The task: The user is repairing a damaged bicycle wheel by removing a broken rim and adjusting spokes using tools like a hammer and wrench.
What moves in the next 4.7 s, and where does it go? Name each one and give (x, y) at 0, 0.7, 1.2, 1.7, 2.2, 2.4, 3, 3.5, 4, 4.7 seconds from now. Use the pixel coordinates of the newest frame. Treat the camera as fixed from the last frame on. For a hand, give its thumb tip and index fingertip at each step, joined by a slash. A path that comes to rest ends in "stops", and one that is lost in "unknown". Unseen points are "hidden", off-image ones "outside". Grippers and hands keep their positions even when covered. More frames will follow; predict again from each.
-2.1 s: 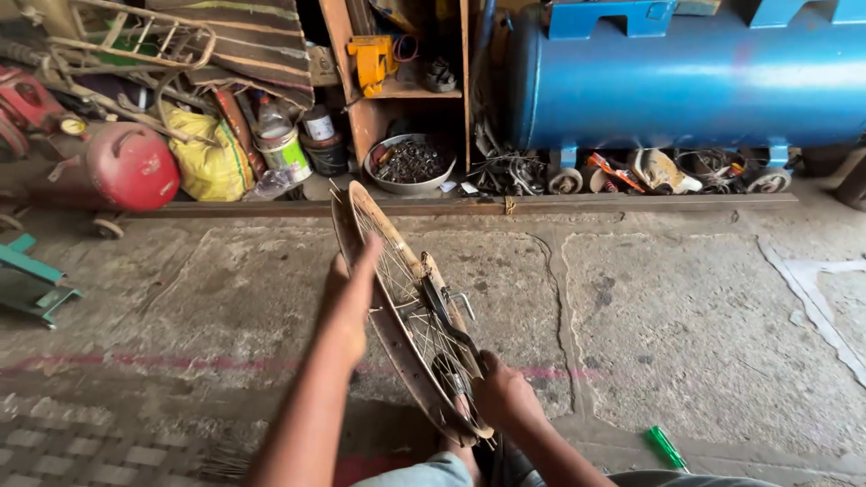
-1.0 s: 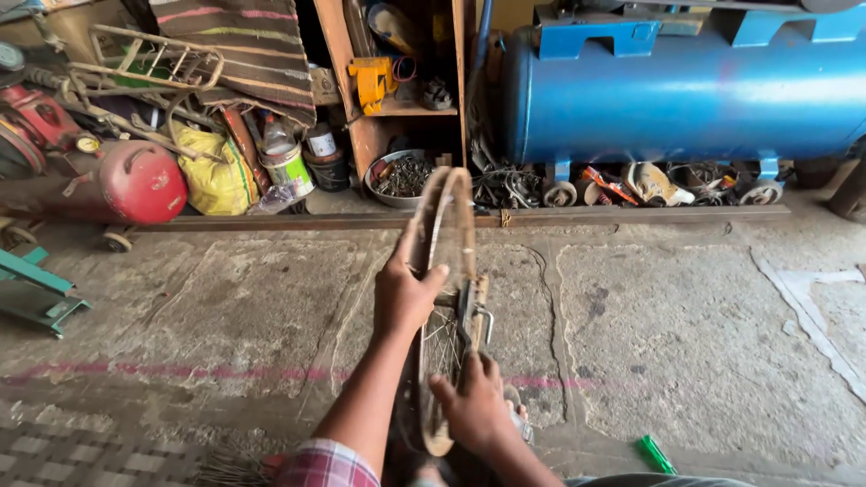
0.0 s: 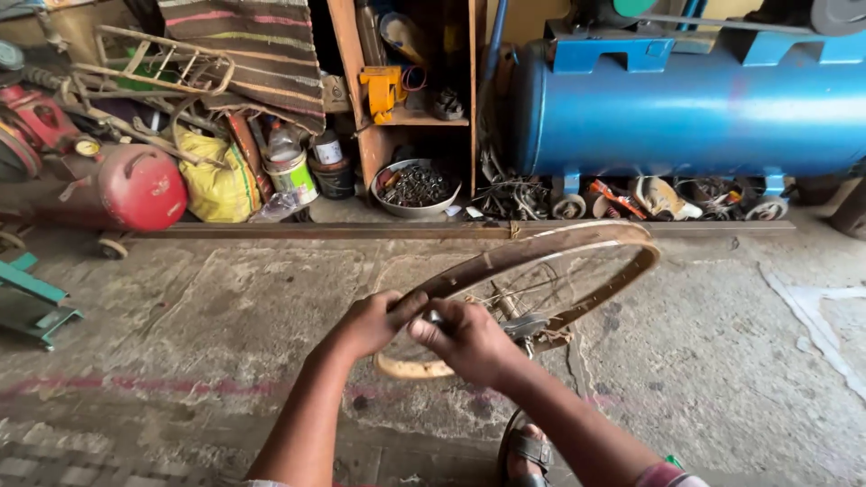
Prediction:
rusty broken bicycle wheel: (514, 300) (482, 305) (466, 315) (465, 329) (430, 337) (436, 342) (457, 313) (446, 312) (511, 330) (479, 245)
long flat steel hub wrench: (494, 329) (483, 296) (466, 320) (456, 364) (418, 369) (430, 365) (431, 344) (414, 345) (479, 376) (446, 293)
left hand: (423, 299)/(404, 316) (423, 275)/(408, 284) (407, 302)/(393, 312) (408, 301)/(403, 320) (355, 296)/(363, 341) (369, 292)/(376, 325) (425, 286)/(404, 285) (404, 289)/(379, 277) (469, 321)/(446, 285) (430, 240)/(420, 221)
right hand: (409, 327)/(426, 346) (438, 267)/(449, 287) (402, 342)/(430, 339) (368, 392)/(373, 407) (336, 420)/(353, 422) (349, 405)/(354, 398) (612, 336)/(621, 315) outside/(694, 484) (621, 309)/(623, 256) (468, 203)/(463, 174)

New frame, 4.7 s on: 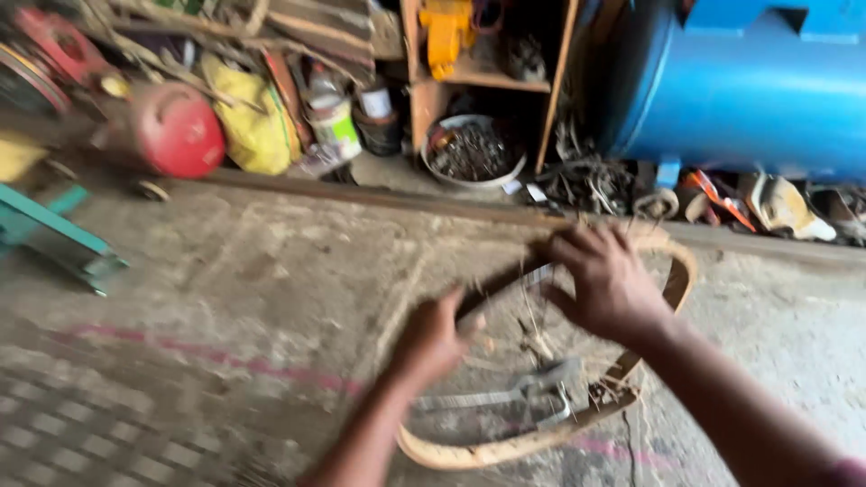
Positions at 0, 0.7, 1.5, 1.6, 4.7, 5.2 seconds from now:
rusty broken bicycle wheel: (544, 345) (240, 163) hidden hidden hidden hidden
long flat steel hub wrench: (494, 396) outside hidden hidden hidden hidden
right hand: (536, 289)/(534, 248) (631, 267)/(547, 271) unknown

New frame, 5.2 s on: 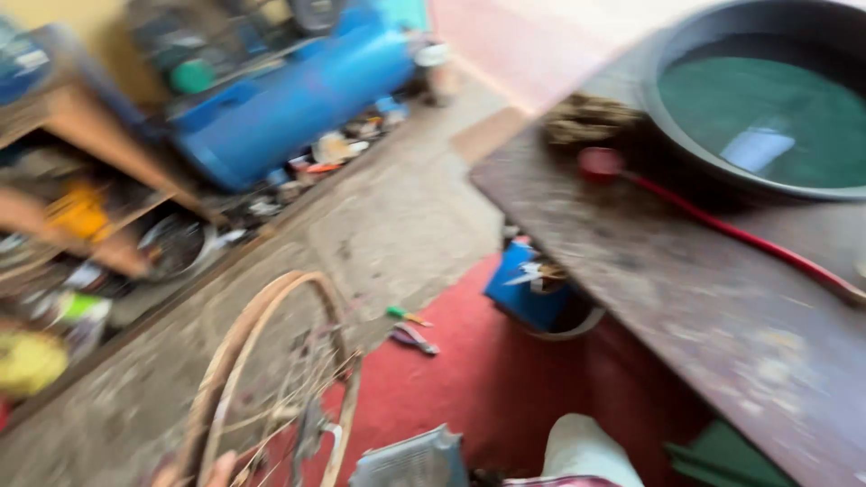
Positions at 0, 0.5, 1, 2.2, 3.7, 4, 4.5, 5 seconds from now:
rusty broken bicycle wheel: hidden (239, 428) (189, 389) (168, 374) (185, 416) (187, 409) (187, 412) (168, 418)
long flat steel hub wrench: hidden (269, 468) (214, 431) (153, 417) (181, 446) (181, 440) (184, 444) (150, 433)
steel-handled sledge hammer: hidden hidden (359, 327) (264, 344) (180, 361) (188, 344) (187, 349) (184, 329)

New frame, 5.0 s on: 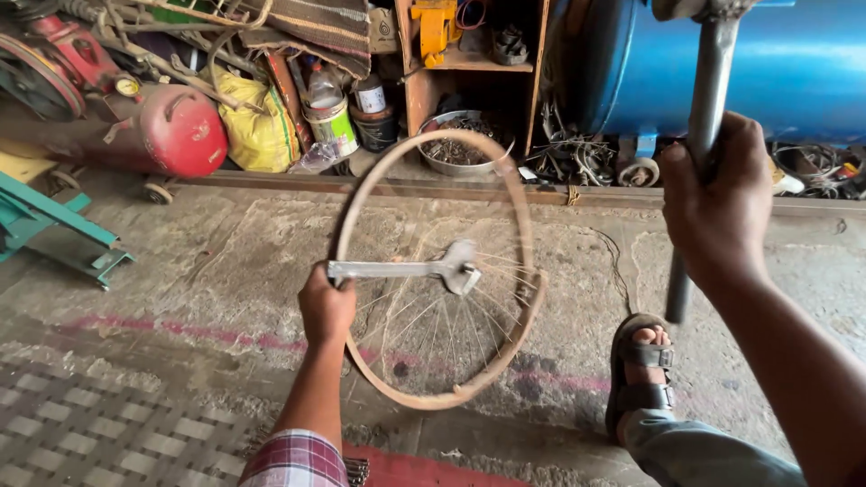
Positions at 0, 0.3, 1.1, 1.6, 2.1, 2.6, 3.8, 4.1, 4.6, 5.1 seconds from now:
rusty broken bicycle wheel: (436, 271) (401, 344) (428, 337) (423, 344) (438, 323) (434, 292) (445, 252) (440, 244) (413, 239) (418, 251)
long flat steel hub wrench: (406, 269) (352, 347) (432, 374) (448, 394) (480, 351) (470, 294) (490, 261) (490, 248) (470, 259) (468, 273)
steel-handled sledge hammer: (704, 142) (673, 192) (613, 225) (592, 234) (553, 310) (583, 364) (562, 347) (524, 396) (657, 353) (553, 408)
left hand: (346, 276)/(340, 274) (312, 376)/(303, 391) (400, 433)/(410, 439) (377, 440)/(384, 452) (408, 391)/(416, 405) (383, 322)/(405, 316) (377, 276)/(402, 276) (373, 264)/(397, 262) (354, 236)/(381, 240) (352, 250)/(371, 259)
right hand: (676, 151)/(699, 140) (645, 190)/(658, 175) (589, 226)/(598, 201) (575, 251)/(583, 220) (520, 315)/(511, 281) (538, 373)/(531, 347) (562, 352)/(570, 358) (566, 382)/(572, 387) (663, 371)/(670, 385) (557, 415)/(567, 425)

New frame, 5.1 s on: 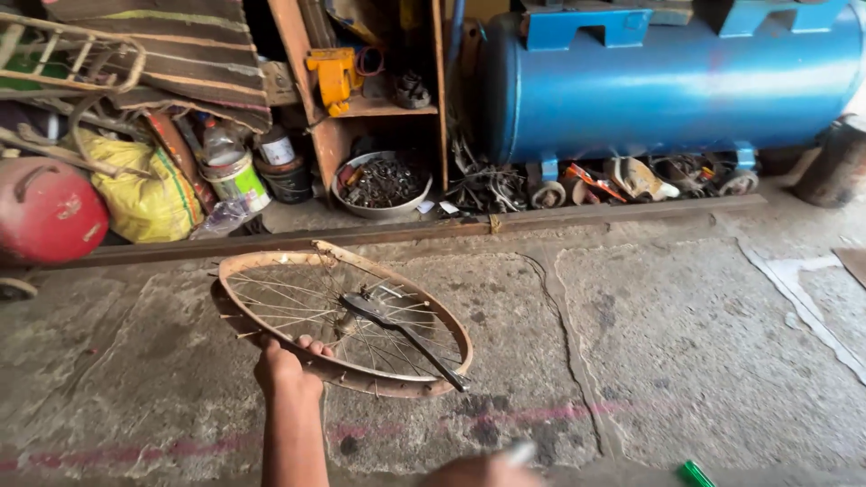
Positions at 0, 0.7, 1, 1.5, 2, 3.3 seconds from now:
rusty broken bicycle wheel: (344, 319) (356, 316) (369, 315) (377, 311) (388, 309) (386, 307)
long flat steel hub wrench: (403, 333) (401, 342) (412, 362) (407, 368) (428, 367) (416, 375)
steel-handled sledge hammer: (517, 456) (559, 401) (534, 389) (489, 435) (511, 414) (500, 419)
left hand: (263, 335)/(288, 340) (296, 240)/(310, 246) (329, 233)/(346, 257) (335, 230)/(353, 257) (351, 221)/(377, 244) (384, 245)/(337, 247)
right hand: (523, 464)/(534, 470) (577, 425)/(580, 440) (556, 418)/(551, 441) (513, 454)/(521, 466) (535, 445)/(536, 442) (525, 442)/(522, 422)

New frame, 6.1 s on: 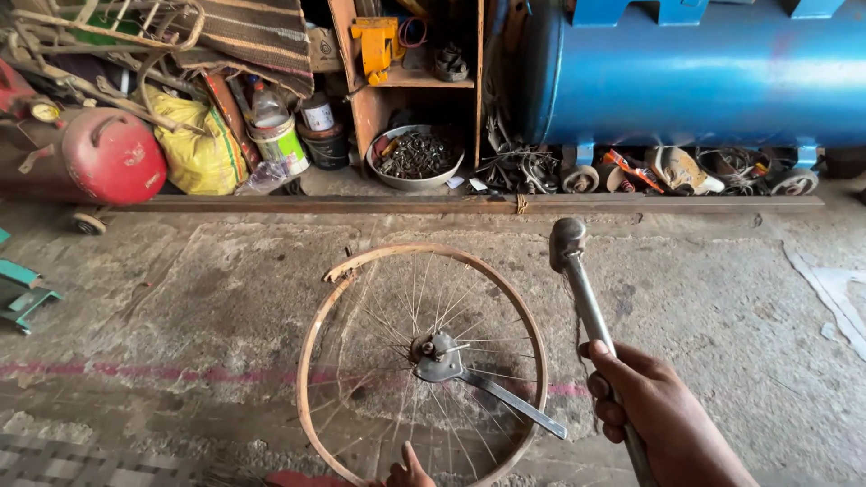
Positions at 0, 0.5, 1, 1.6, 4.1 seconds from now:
long flat steel hub wrench: hidden hidden (488, 391) (480, 405) (468, 385)
steel-handled sledge hammer: (599, 345) (597, 343) (582, 359) (575, 426) (582, 419)
right hand: (592, 341)/(578, 362) (591, 339)/(576, 360) (562, 337)/(558, 360) (559, 415)/(562, 425) (504, 423)/(511, 402)

